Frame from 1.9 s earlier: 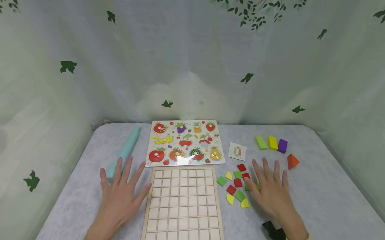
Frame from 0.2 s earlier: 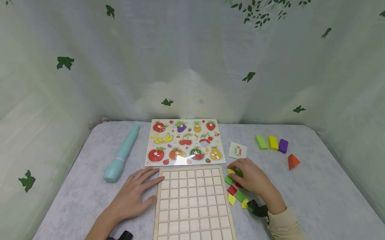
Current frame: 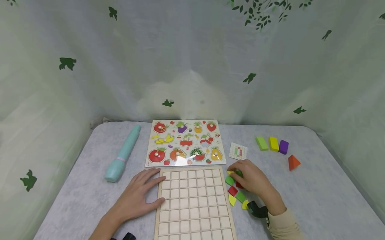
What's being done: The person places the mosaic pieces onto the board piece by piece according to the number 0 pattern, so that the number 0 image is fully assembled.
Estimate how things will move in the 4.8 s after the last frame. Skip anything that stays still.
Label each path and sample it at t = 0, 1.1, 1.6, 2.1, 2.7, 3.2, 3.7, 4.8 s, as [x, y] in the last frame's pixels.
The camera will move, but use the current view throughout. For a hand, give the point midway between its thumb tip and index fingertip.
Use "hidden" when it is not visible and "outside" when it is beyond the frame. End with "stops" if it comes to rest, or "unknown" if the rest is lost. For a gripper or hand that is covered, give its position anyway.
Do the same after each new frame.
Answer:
yellow quarter-circle tile: [231, 173] [207, 171] [189, 180] [184, 183] stops
yellow quarter-circle tile: [257, 189] [257, 189] [257, 189] [257, 189] [257, 189] [257, 189] [257, 189] [257, 177]
right hand: [224, 174] [201, 173] [183, 182] [178, 184] [192, 181] [215, 178] [236, 178] [249, 176]

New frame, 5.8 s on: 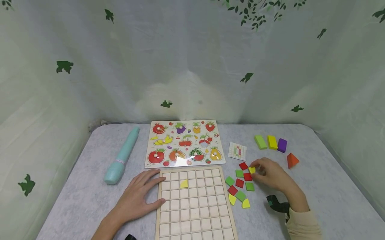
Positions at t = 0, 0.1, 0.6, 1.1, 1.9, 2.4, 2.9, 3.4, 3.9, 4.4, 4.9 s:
yellow quarter-circle tile: [252, 170] [249, 169] [228, 170] [210, 175] [225, 169] stops
red square tile: [244, 166] [244, 166] [244, 166] [244, 166] [243, 166] [243, 166] [239, 163] [209, 169] [194, 181] stops
right hand: [244, 172] [242, 171] [222, 172] [204, 177] [218, 172] [232, 165] [231, 165] [201, 170] [187, 182] [188, 183] [208, 171]

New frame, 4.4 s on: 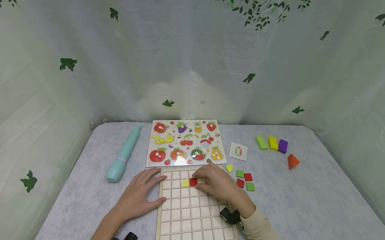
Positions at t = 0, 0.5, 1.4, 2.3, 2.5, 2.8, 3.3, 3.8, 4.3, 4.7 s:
yellow quarter-circle tile: [229, 168] [229, 168] [232, 168] [205, 180] [202, 181] stops
right hand: [189, 182] [210, 171] [223, 168] [198, 181] [195, 183] [194, 182] [210, 175] [227, 172] [233, 174] [228, 174]

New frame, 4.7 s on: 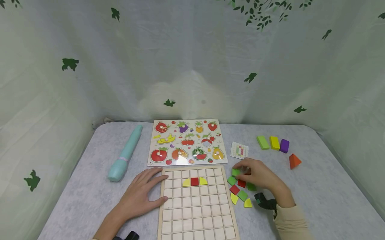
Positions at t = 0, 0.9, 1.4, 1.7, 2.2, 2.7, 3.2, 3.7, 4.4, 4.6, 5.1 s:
green square tile: [236, 172] [222, 177] [233, 172] stops
red square tile: [242, 183] [242, 183] [242, 183] [242, 182] [233, 179] [210, 186] [204, 191] stops
right hand: [229, 174] [215, 178] [229, 174] [235, 183] [227, 181] [203, 187] [198, 192] [219, 179] [243, 177] [245, 178] [240, 176]

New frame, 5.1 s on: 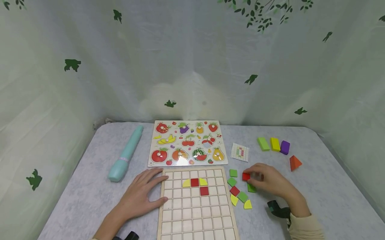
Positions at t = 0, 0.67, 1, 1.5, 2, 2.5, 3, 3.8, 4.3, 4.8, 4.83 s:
red square tile: [246, 177] [223, 186] [211, 197] [205, 201] stops
red square tile: [235, 191] [235, 191] [235, 191] [235, 191] [235, 191] [234, 191] [233, 190] [237, 189] [223, 195] [207, 210] [207, 210]
right hand: [240, 177] [215, 187] [205, 197] [200, 202] [215, 191] [227, 190] [227, 190] [230, 191] [216, 197] [200, 211] [199, 212]

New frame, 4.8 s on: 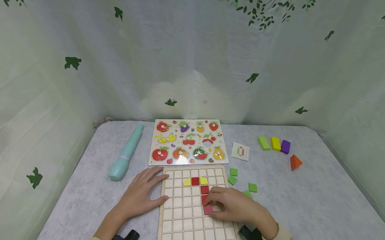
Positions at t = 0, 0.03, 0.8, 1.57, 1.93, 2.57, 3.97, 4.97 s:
right hand: [201, 210] [200, 211] [210, 203] [228, 200] [229, 200] [227, 200] [246, 207] [242, 208]

